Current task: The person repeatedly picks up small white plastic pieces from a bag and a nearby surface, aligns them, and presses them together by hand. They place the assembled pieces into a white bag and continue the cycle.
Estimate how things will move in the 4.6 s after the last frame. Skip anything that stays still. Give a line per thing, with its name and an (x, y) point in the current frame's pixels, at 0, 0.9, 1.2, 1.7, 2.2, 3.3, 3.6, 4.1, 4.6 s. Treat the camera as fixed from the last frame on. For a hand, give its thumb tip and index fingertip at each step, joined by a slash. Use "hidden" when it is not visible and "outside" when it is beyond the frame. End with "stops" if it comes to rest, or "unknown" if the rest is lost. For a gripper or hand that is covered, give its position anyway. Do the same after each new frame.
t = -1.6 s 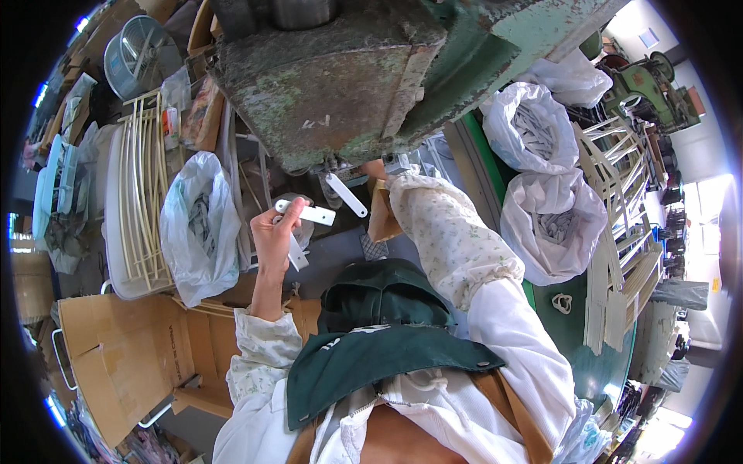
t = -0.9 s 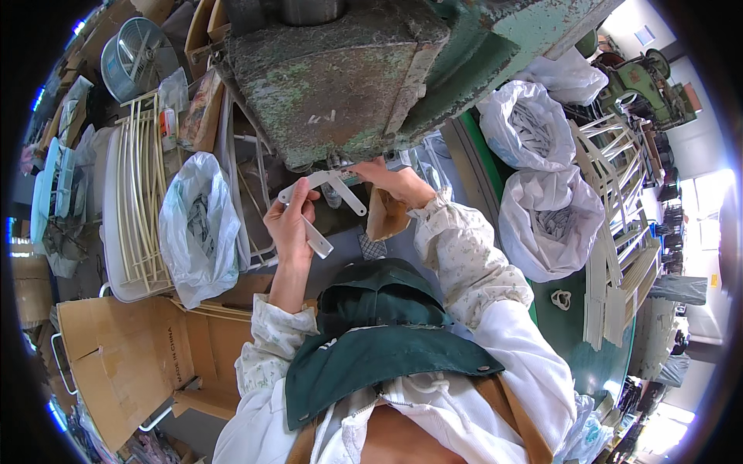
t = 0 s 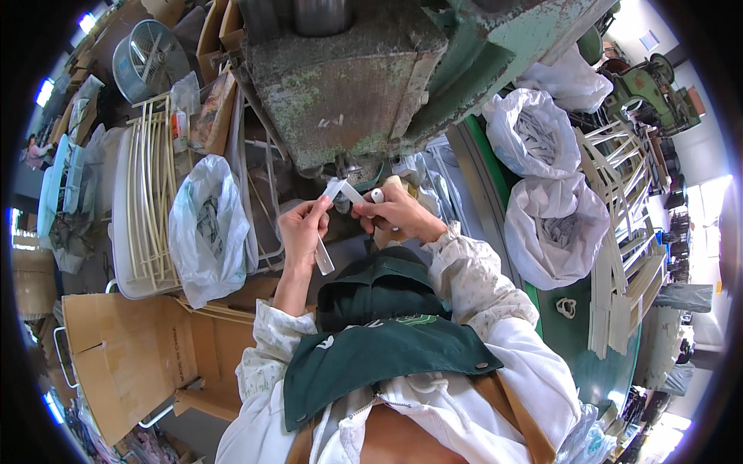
white square-ended strip: (322, 255) (323, 314) (315, 241) (317, 197) (310, 197) (331, 191) (327, 196) (350, 187) hidden
white rounded strip: (376, 197) (355, 189) (347, 186) (353, 197) (353, 197) (356, 196) (354, 197) (381, 191) hidden
left hand: (325, 197)/(330, 207) (329, 298)/(329, 296) (304, 245)/(311, 249) (314, 201)/(320, 199) (305, 202)/(315, 198) (331, 193)/(334, 196) (322, 203)/(326, 212) (312, 201)/(330, 202) (334, 233)/(347, 232)
right hand: (357, 206)/(359, 218) (477, 147)/(473, 131) (346, 185)/(341, 197) (353, 162)/(358, 161) (355, 163)/(358, 160) (354, 198)/(358, 213) (355, 201)/(356, 222) (383, 198)/(379, 216) (573, 203)/(576, 202)

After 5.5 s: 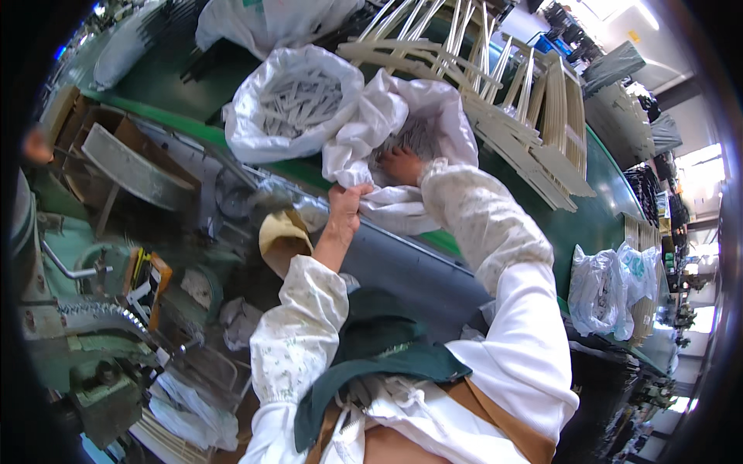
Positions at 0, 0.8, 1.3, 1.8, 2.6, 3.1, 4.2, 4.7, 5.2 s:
bunch of white rounded strips: hidden hidden (378, 172) (327, 261) (225, 343) hidden hidden hidden hidden
left hand: (370, 189)/(365, 179) (348, 207)/(339, 199) (351, 204)/(343, 197) (302, 237)/(317, 237) (201, 359)/(210, 348) (196, 352)/(207, 343) (182, 381)/(187, 391) (185, 395)/(188, 400) (180, 404)/(183, 398)
right hand: (392, 177)/(381, 165) (380, 191)/(374, 185) (380, 180)/(380, 175) (320, 273)/(336, 285) (219, 362)/(224, 358) (204, 274)/(200, 269) (224, 263)/(225, 261) (198, 336)/(196, 338) (185, 340)/(193, 337)

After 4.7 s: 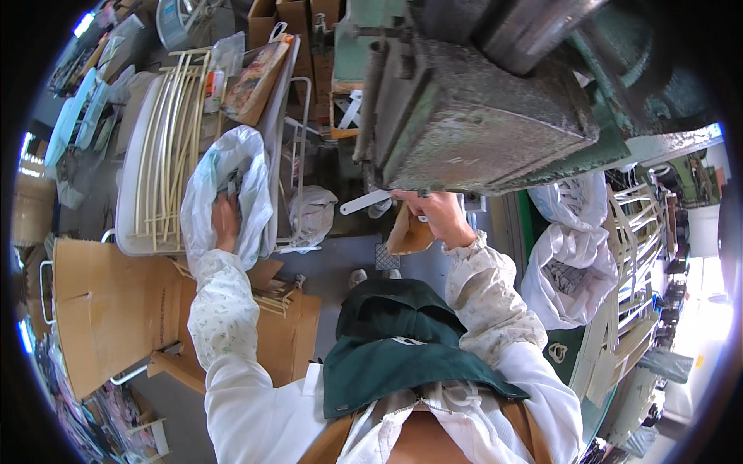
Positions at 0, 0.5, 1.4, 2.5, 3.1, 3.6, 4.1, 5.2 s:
bunch of white rounded strips: hidden hidden (378, 213) (422, 220) (434, 215) (528, 191) (416, 202) hidden
white rounded strip: (365, 202) (365, 202) (364, 199) (399, 211) (409, 208) hidden hidden hidden
bunch of white square-ended strips: hidden (228, 198) (322, 246) (346, 226) (348, 225) (348, 235) (362, 228) (349, 257)
left hand: (234, 194)/(229, 200) (215, 193)/(222, 193) (318, 239)/(331, 241) (364, 209)/(365, 220) (367, 207)/(370, 213) (343, 222)/(358, 217) (363, 216)/(372, 210) (350, 220)/(358, 218)
right hand: (405, 201)/(399, 199) (397, 188)/(400, 195) (354, 205)/(349, 207) (404, 223)/(405, 233) (414, 218)/(415, 233) (534, 186)/(526, 187) (403, 204)/(400, 202) (398, 170)/(398, 164)

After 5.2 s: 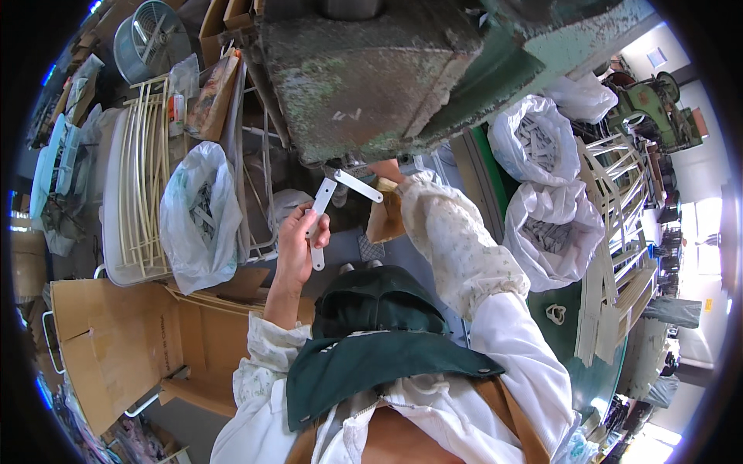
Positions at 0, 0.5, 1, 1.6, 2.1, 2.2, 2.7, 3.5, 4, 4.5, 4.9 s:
bunch of white rounded strips: hidden hidden hidden (368, 182) (378, 188) (376, 185) (368, 185) (353, 185) (353, 197) hidden hidden
bunch of white square-ended strips: (316, 246) (313, 254) (314, 254) (319, 247) (309, 251) (309, 250) (336, 271) (323, 233) (324, 220) (323, 270) (323, 281)
left hand: (311, 210)/(319, 207) (307, 215)/(318, 214) (304, 210)/(312, 213) (322, 196)/(332, 205) (323, 194)/(331, 216) (321, 194)/(329, 216) (335, 258)/(348, 243) (325, 218)/(331, 209) (327, 189)/(332, 195) (320, 236)/(324, 235) (322, 255)/(326, 254)
right hand: (362, 159)/(360, 153) (354, 158)/(354, 152) (351, 172)/(346, 170) (352, 190)/(357, 197) (358, 197)/(361, 208) (355, 195)/(359, 207) (530, 139)/(527, 144) (347, 187)/(350, 205) (345, 191)/(348, 209) (350, 145)/(345, 140) (356, 143)/(354, 143)

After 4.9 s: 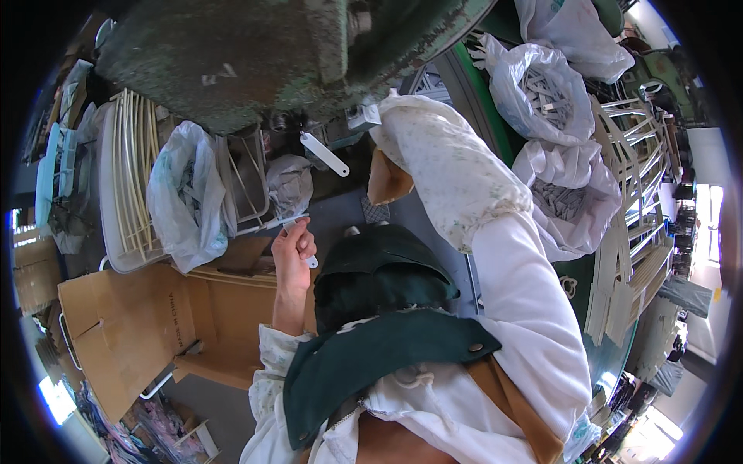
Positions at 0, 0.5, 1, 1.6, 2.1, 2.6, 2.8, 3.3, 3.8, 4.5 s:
bunch of white rounded strips: hidden hidden hidden hidden hidden (354, 152) (357, 150) (390, 140) (385, 155) hidden
bunch of white square-ended strips: (305, 251) (302, 233) (294, 212) (284, 188) hidden hidden hidden hidden hidden hidden
white rounded strip: (325, 154) (325, 154) (325, 154) (325, 154) (325, 154) (327, 157) (326, 153) (354, 133) hidden hidden
white square-ended strip: hidden hidden hidden hidden (279, 175) (301, 157) (298, 152) (310, 139) hidden hidden
left hand: (303, 223)/(308, 222) (293, 218)/(300, 204) (295, 202)/(303, 188) (285, 186)/(295, 181) (276, 176)/(292, 177) (297, 163)/(307, 175) (293, 161)/(301, 171) (276, 161)/(298, 162) (325, 173)/(337, 172) (313, 143)/(317, 157)
right hand: (345, 102)/(343, 101) (352, 80)/(352, 80) (332, 107)/(334, 106) (318, 139)/(322, 137) (330, 138)/(330, 133) (333, 167)/(340, 178) (333, 163)/(337, 174) (372, 139)/(370, 152) (384, 141)/(377, 134) (342, 130)/(345, 141)

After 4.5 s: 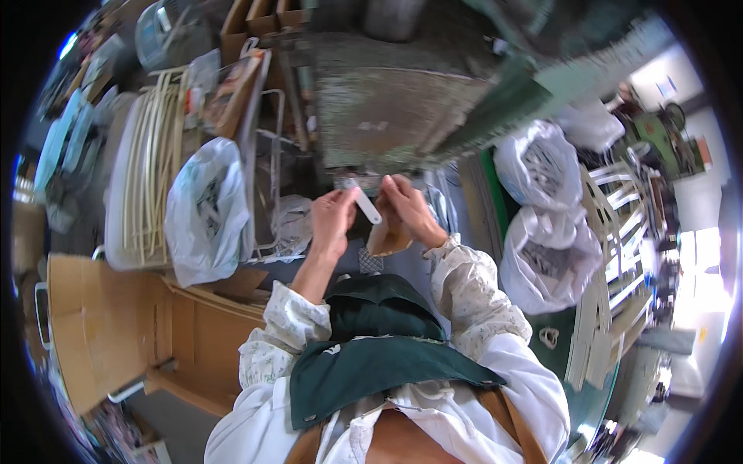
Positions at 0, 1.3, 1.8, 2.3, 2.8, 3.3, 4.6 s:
white square-ended strip: hidden hidden (208, 212) (280, 205) (334, 216) (335, 210) (340, 193)
white square-ended strip: hidden hidden hidden (258, 208) (309, 214) (310, 215) (311, 205)
left hand: (356, 188)/(357, 201) (242, 199)/(241, 198) (197, 205)/(193, 203) (251, 194)/(255, 190) (305, 197)/(309, 196) (306, 199)/(306, 199) (333, 196)/(336, 202)
right hand: (381, 182)/(379, 192) (389, 176)/(388, 159) (382, 181)/(378, 180) (372, 198)/(364, 182) (361, 182)/(365, 180) (369, 185)/(363, 174) (365, 208)/(364, 219)

